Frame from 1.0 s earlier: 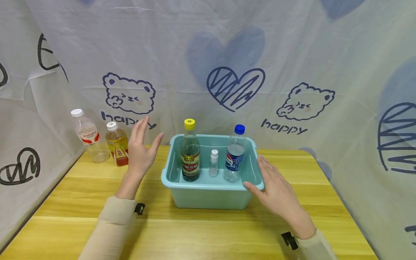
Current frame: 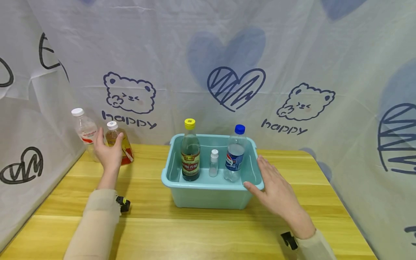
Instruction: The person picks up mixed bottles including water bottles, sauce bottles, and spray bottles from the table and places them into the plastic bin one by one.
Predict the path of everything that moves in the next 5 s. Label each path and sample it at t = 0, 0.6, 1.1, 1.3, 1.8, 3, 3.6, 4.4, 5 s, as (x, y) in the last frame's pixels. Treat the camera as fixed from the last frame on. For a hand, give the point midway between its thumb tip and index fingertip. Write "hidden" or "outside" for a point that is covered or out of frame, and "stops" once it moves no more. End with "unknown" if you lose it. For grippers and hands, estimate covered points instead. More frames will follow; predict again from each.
white-capped bottle with yellow and red label: (120, 144) (120, 144) (120, 144) (121, 143) (123, 140) (138, 132) (146, 133) (180, 144) (211, 154)
left hand: (114, 130) (117, 134) (118, 134) (118, 134) (119, 131) (133, 121) (140, 121) (176, 132) (207, 143)

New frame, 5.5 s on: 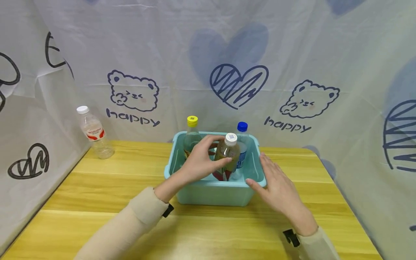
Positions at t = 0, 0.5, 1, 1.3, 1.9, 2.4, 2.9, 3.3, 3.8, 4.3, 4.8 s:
white-capped bottle with yellow and red label: (227, 159) (238, 165) (238, 169) stops
left hand: (226, 148) (235, 157) (235, 162) (235, 164) (236, 160) (232, 146) (216, 128) (187, 118) (141, 112) (102, 115) (89, 116)

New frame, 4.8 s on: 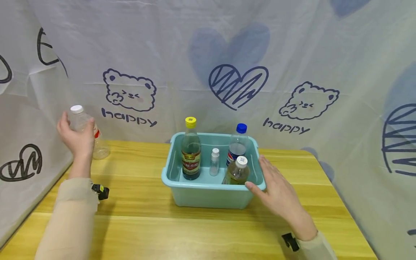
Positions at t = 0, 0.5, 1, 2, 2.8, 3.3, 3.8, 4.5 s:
clear water bottle with red and white label: (90, 132) (90, 132) (91, 132) (98, 131) (111, 128) (120, 126) (128, 125) (164, 134)
left hand: (83, 115) (86, 120) (89, 122) (96, 120) (110, 118) (118, 117) (123, 117) (155, 125)

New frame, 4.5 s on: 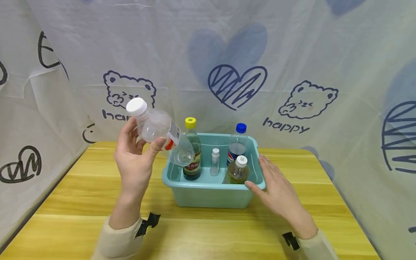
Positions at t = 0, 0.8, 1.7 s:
clear water bottle with red and white label: (163, 133) (200, 149) hidden
left hand: (155, 125) (197, 141) unknown

